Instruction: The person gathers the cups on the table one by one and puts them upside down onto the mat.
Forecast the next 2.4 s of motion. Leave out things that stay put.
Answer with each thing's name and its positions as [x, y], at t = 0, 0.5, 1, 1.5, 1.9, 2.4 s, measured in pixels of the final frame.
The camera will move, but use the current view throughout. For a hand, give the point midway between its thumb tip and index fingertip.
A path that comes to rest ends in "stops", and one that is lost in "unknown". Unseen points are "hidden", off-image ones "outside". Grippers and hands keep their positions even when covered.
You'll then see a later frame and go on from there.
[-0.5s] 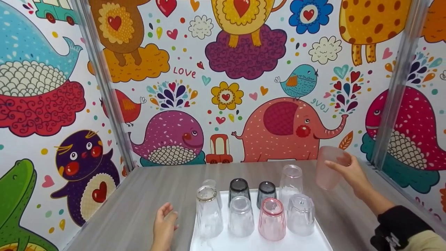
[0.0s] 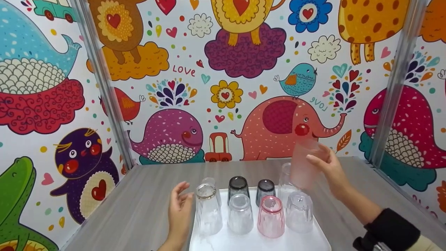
frosted pink plastic cup: [307, 165] [271, 178] [254, 184] [241, 182] [225, 209] [208, 235]
left hand: [188, 192] [231, 185] [248, 190] [233, 188] [216, 203] [214, 228]
right hand: [313, 152] [280, 166] [266, 175] [278, 174] [302, 176] [334, 180]

